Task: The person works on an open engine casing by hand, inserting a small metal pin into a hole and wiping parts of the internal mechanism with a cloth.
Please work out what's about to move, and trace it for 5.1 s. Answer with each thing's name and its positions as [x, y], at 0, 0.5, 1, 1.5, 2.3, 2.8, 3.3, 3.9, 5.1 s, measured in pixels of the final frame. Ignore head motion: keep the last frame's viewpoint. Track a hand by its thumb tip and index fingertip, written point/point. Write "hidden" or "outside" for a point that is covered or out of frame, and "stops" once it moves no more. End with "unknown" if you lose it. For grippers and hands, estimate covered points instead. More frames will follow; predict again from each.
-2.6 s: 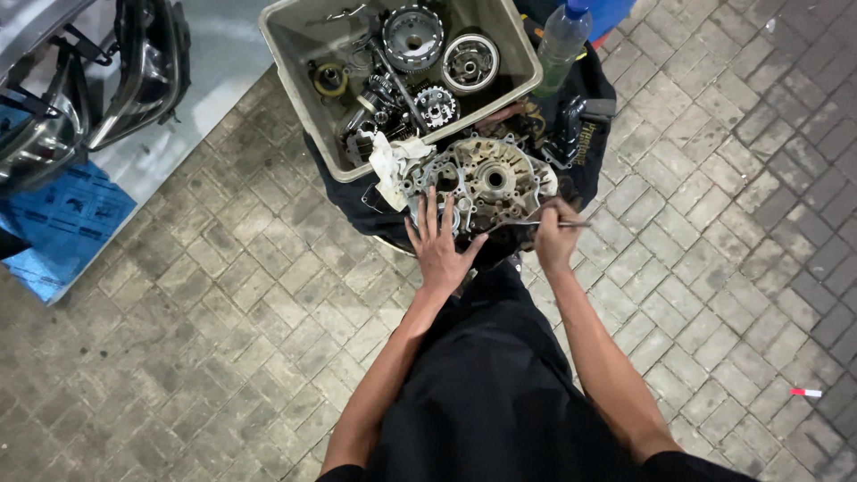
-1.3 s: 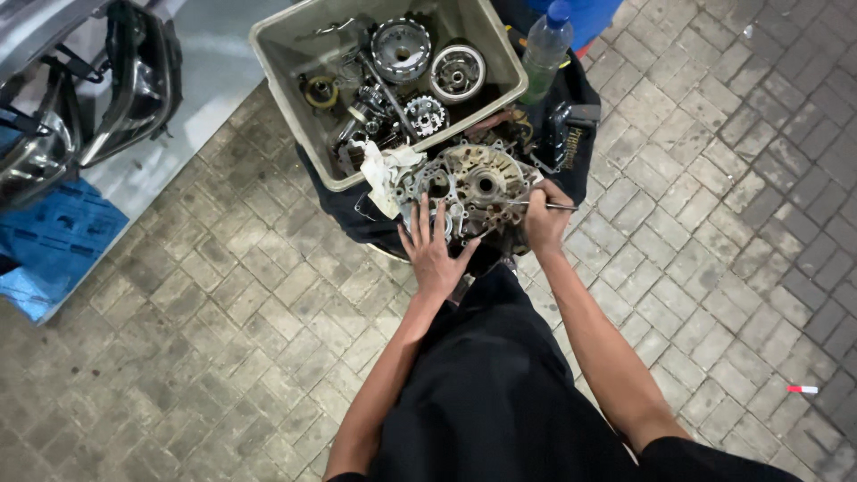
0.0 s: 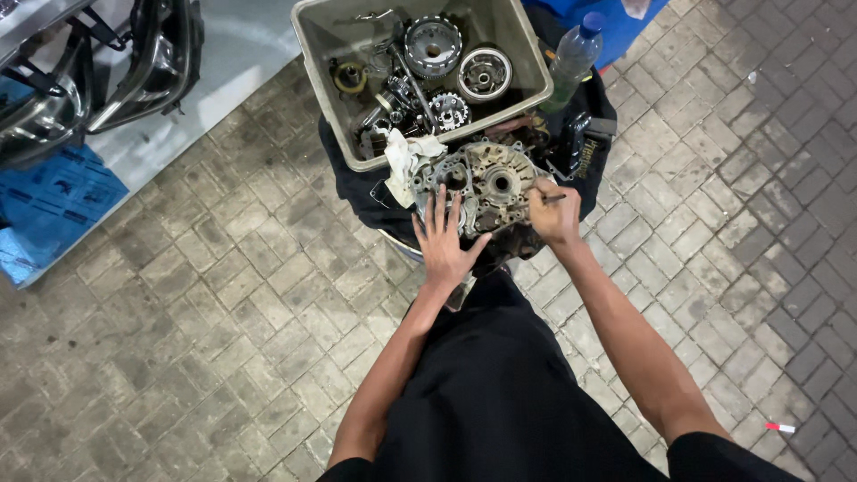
thin metal scraper tool: [544, 201] [539, 207] [533, 218] [529, 220] [524, 186] [521, 189] [515, 192] [538, 193] [526, 203]
right hand: [539, 192]/[536, 198] [524, 203]/[523, 207] [517, 211]/[517, 213] [515, 216]/[515, 220] [509, 194]/[496, 189] [506, 197]/[500, 196] [516, 179]/[514, 181] [519, 196]/[517, 198] [514, 199]/[512, 203]

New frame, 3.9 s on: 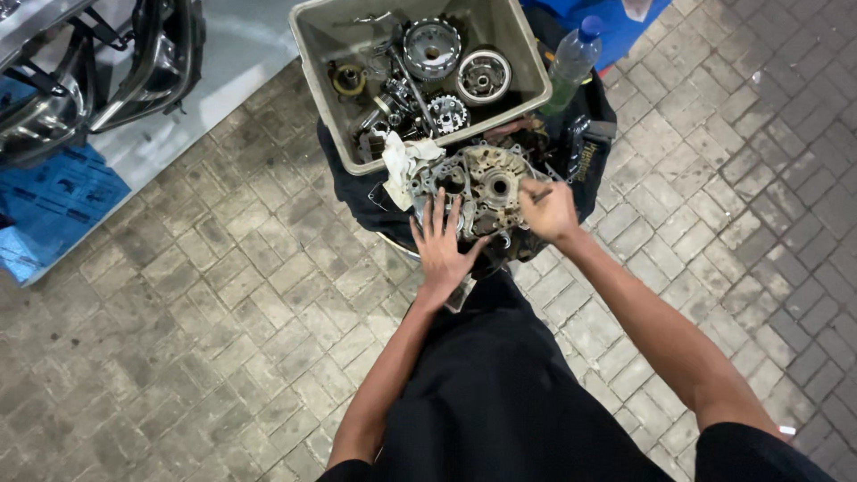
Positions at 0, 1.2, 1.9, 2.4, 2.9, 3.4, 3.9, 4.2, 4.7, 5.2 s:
thin metal scraper tool: [536, 197] [524, 206] [535, 198] [530, 203] [534, 189] [515, 182] [504, 188] [495, 191] [511, 185] [528, 217]
right hand: [517, 200]/[515, 201] [512, 203]/[510, 207] [516, 206]/[510, 200] [514, 199]/[509, 204] [513, 198]/[512, 198] [500, 186]/[499, 188] [492, 193]/[488, 192] [487, 209]/[490, 205] [492, 188]/[506, 204] [519, 220]/[518, 224]

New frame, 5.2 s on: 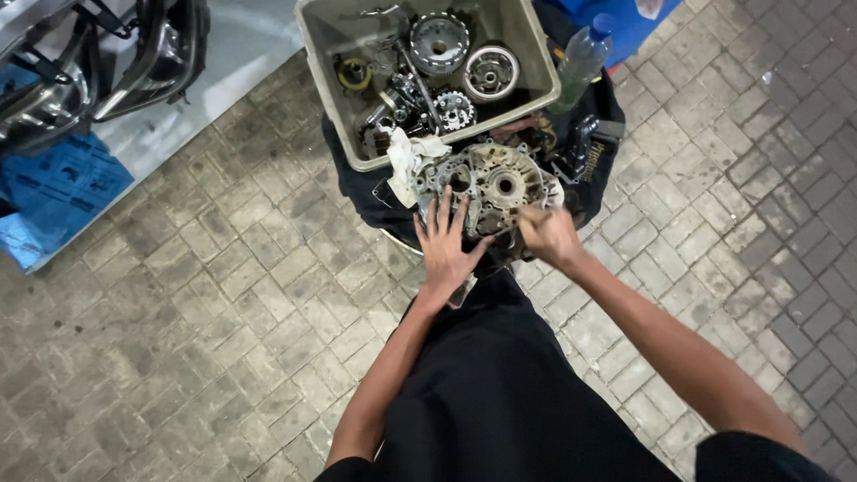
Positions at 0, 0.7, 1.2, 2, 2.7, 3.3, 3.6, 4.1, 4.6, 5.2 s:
thin metal scraper tool: [533, 218] [535, 236] [535, 232] [524, 270] [511, 262] [515, 268] stops
right hand: [523, 221]/[523, 225] [525, 224]/[521, 231] [522, 222]/[525, 231] [537, 268]/[514, 253] [508, 241]/[494, 241] [511, 250]/[506, 257] [513, 244]/[509, 248] stops

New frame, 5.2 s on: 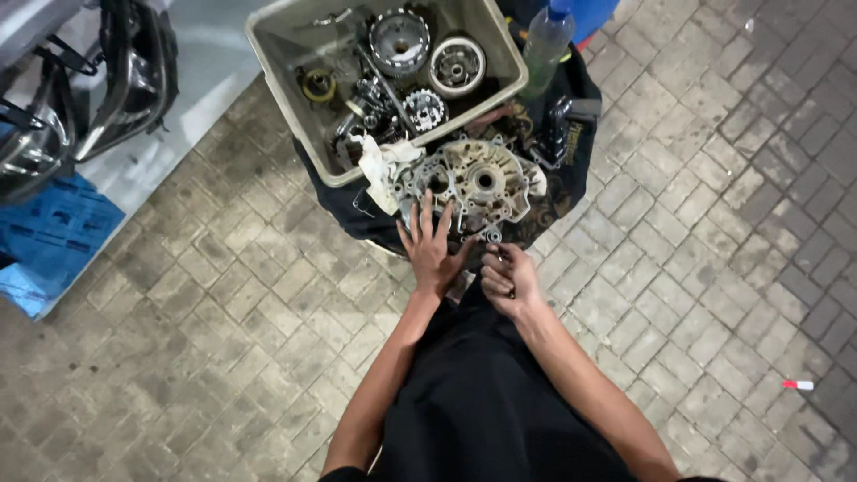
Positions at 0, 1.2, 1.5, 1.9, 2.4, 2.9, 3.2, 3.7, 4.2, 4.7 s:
thin metal scraper tool: [505, 268] [518, 244] [516, 237] [512, 249] [559, 222] [514, 198] [515, 195] [516, 190] [523, 194] [520, 187]
left hand: [480, 239]/[452, 203] [480, 237]/[452, 204] [479, 239]/[452, 205] [461, 245]/[450, 207] [443, 250]/[427, 213] stops
right hand: [495, 243]/[494, 247] [517, 247]/[508, 259] [510, 236]/[507, 238] [525, 247]/[517, 245] [541, 233]/[540, 227] [491, 200]/[499, 203] [492, 201]/[517, 213] [495, 195]/[512, 206] [500, 192]/[510, 203] [499, 185]/[512, 196]

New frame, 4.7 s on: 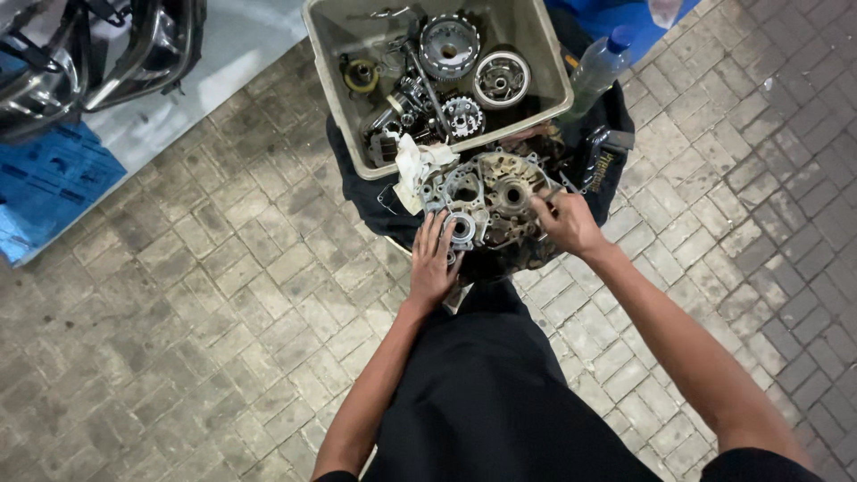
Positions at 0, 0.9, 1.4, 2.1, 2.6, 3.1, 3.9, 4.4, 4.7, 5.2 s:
right hand: [528, 201]/[537, 213] [533, 199]/[531, 204] [560, 199]/[549, 211] [552, 205]/[544, 213] [563, 201]/[554, 210] [561, 200]/[551, 208] [545, 191]/[541, 208] [513, 205]/[530, 219] [523, 197]/[533, 212] [514, 210]/[529, 224]

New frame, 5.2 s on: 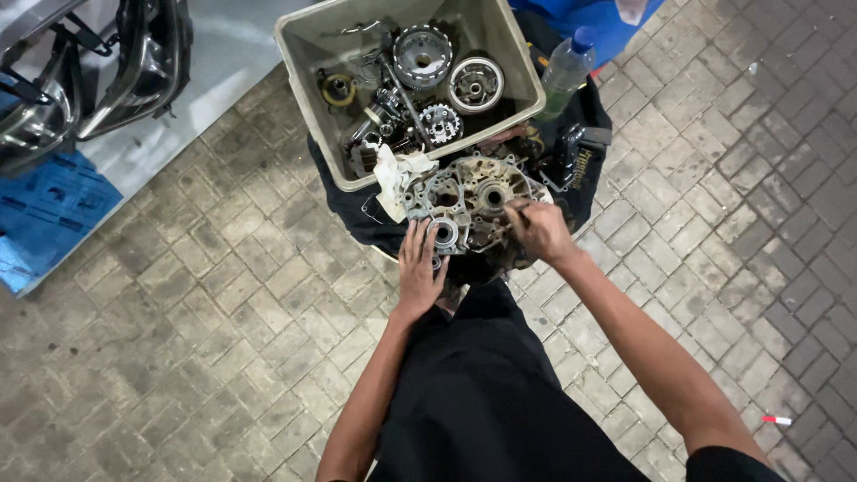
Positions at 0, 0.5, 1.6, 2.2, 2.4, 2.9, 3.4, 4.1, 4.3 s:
thin metal scraper tool: [521, 216] [530, 211] [530, 204] [524, 212] [527, 223] [561, 224] [535, 211] [506, 208] [509, 201]
right hand: [495, 212]/[512, 224] [512, 205]/[531, 222] [506, 204]/[522, 221] [501, 201]/[511, 216] [512, 209]/[515, 219] [533, 204]/[529, 202] [519, 209]/[510, 215] [484, 216]/[484, 220] [492, 202]/[494, 207]

